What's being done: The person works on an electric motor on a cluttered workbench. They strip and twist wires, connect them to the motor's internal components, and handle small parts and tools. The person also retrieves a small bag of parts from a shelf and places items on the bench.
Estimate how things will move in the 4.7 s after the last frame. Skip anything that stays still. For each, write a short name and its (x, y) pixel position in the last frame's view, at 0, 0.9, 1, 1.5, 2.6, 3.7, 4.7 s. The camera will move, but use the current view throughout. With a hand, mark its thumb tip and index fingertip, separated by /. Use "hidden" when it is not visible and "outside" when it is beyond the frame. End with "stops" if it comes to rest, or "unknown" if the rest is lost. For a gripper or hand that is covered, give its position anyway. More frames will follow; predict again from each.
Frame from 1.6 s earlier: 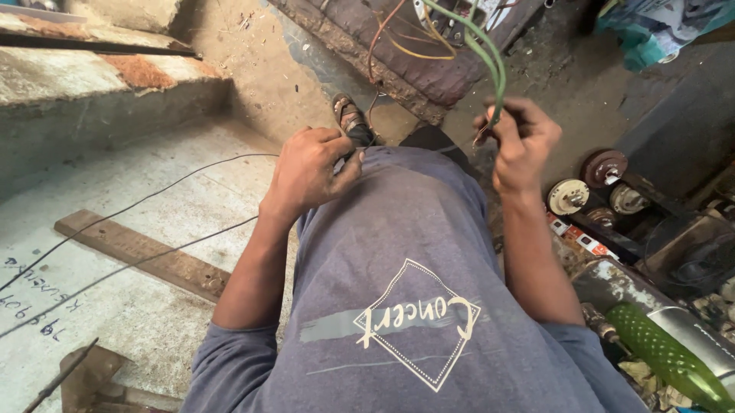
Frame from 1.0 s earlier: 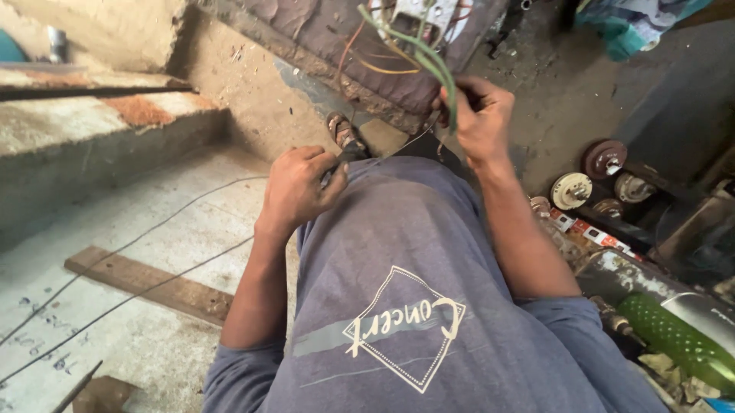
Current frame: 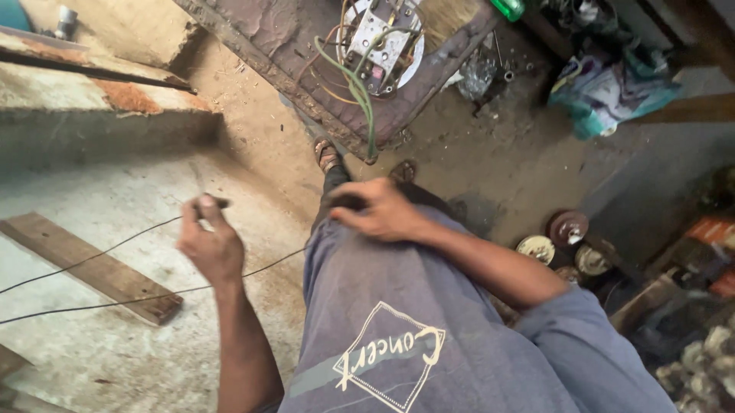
electric motor with wires: (381, 46) (381, 46) (381, 46) (381, 46) (381, 46) outside outside
green sleeved wires: (361, 96) (361, 96) (361, 96) (361, 96) (365, 112) outside hidden
grey metal motor housing: hidden outside outside outside outside (379, 45) (375, 28)
small copper bushing: hidden outside outside outside outside outside (375, 27)
left hand: (209, 198)/(221, 202) (284, 38)/outside outside outside outside (407, 76)/(343, 28) (426, 55)/(348, 2)
right hand: (336, 215)/(332, 199) (488, 180)/(483, 180) (481, 171)/(475, 169) (466, 58)/(466, 29) (412, 97)/outside outside (384, 44)/(371, 7)

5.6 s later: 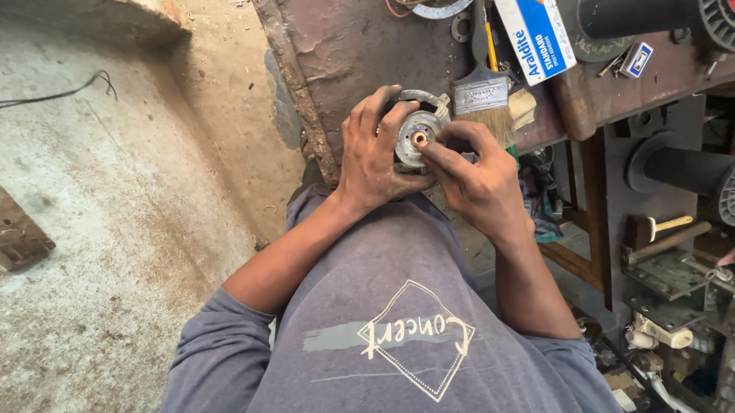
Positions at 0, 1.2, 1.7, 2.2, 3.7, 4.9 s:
small copper bushing: (419, 139) (409, 114) hidden hidden hidden hidden
left hand: (437, 170)/(410, 100) (449, 187)/(440, 120) (493, 296)/(496, 265) (541, 327)/(534, 306) outside outside
right hand: (425, 162)/(423, 142) (471, 234)/(479, 235) (461, 321)/(460, 319) (526, 359)/(522, 355) outside/(734, 404) outside

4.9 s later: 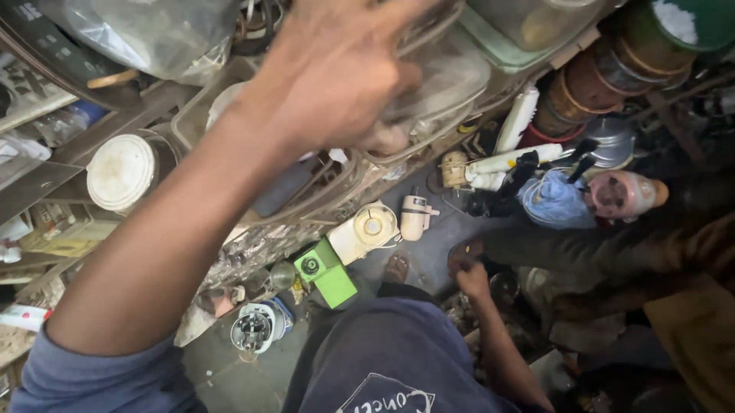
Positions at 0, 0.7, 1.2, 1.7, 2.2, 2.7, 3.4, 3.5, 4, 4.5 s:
stack of clear plastic containers: (431, 75) (436, 49) (437, 49) (414, 93) hidden hidden hidden hidden hidden hidden
small clear plastic parts bag: hidden hidden (461, 88) (480, 161) (317, 312) outside outside outside outside outside
left hand: (394, 142)/(408, 94) (401, 99)/(402, 42) (393, 103)/(397, 40) (394, 146)/(387, 110) (291, 329)/(291, 310) outside outside outside outside outside
right hand: (450, 257)/(446, 254) (443, 110)/(467, 72) (485, 81)/(479, 77) (512, 163)/(486, 154) (332, 317)/(324, 292) outside outside outside outside outside

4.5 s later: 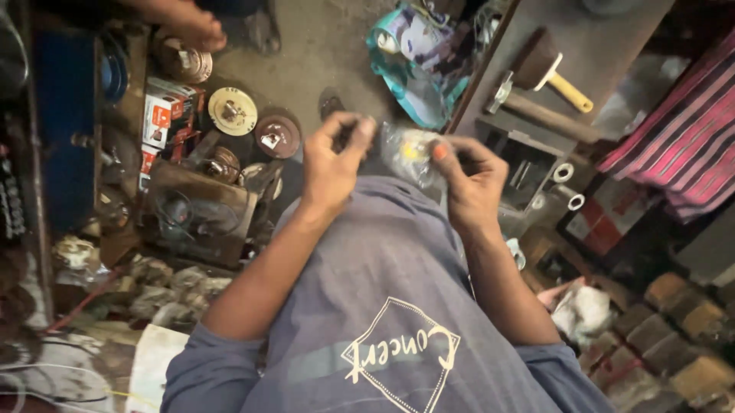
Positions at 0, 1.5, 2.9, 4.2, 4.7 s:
small clear plastic parts bag: (410, 153) outside outside outside outside
left hand: (373, 127)/(377, 129) outside outside outside outside
right hand: (436, 149)/(434, 144) outside outside outside outside

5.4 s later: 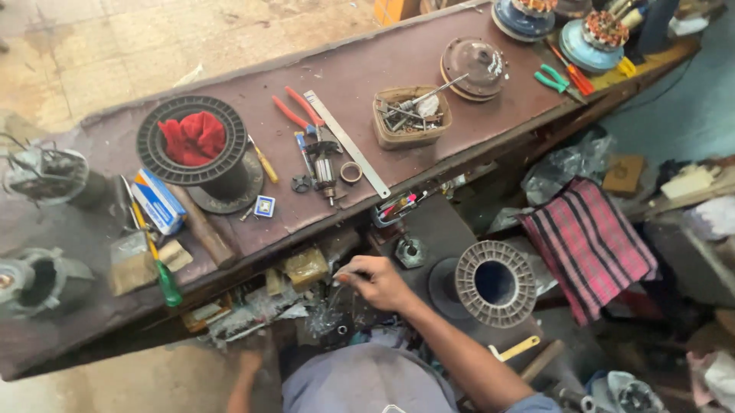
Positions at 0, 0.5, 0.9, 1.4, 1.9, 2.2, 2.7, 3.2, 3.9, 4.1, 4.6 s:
small clear plastic parts bag: (342, 279) (325, 209) (283, 270) (252, 315) (264, 308) (245, 308) (253, 287) (282, 271) (279, 252) (281, 253) (279, 246)
left hand: (274, 313)/(264, 334) (244, 350)/(246, 357) (218, 360)/(224, 381) (254, 295)/(260, 311) (252, 314)/(242, 302) (238, 302)/(231, 291) (242, 276)/(239, 273) (273, 269)/(271, 262) (273, 250)/(269, 245) (267, 248)/(284, 247) (269, 244)/(282, 243)
right hand: (341, 279)/(337, 277) (314, 232)/(317, 232) (256, 75)/(262, 59) (241, 330)/(251, 314) (269, 313)/(273, 315) (258, 301)/(254, 305) (265, 278)/(261, 277) (283, 266)/(289, 260) (288, 250)/(287, 241) (291, 248)/(292, 238) (290, 246)/(291, 235)

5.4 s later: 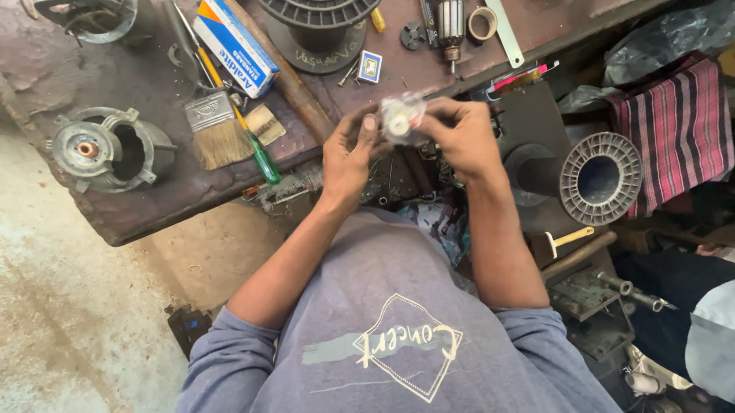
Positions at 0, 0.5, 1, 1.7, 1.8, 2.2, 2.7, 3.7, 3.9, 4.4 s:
small clear plastic parts bag: (401, 118) (385, 111) (389, 102) (341, 114) (350, 120) (407, 151) (416, 206) (293, 196) (330, 90) (325, 70)
round brass retainer washer: hidden hidden (399, 95) (395, 81) (395, 81) (395, 81) (395, 81) (395, 81) (385, 75) (362, 59)
left hand: (370, 120)/(377, 107) (371, 102)/(375, 93) (362, 91)/(373, 89) (312, 113)/(318, 109) (326, 118)/(334, 114) (384, 150)/(391, 142) (403, 202)/(408, 195) (269, 200)/(268, 194) (235, 201)/(244, 195) (276, 154)/(252, 142)
right hand: (413, 122)/(412, 116) (396, 115)/(395, 111) (410, 95)/(411, 96) (415, 69)/(418, 63) (421, 75)/(422, 68) (445, 158)/(436, 148) (434, 205)/(432, 197) (303, 202)/(306, 193) (339, 105)/(348, 96) (356, 61)/(361, 54)

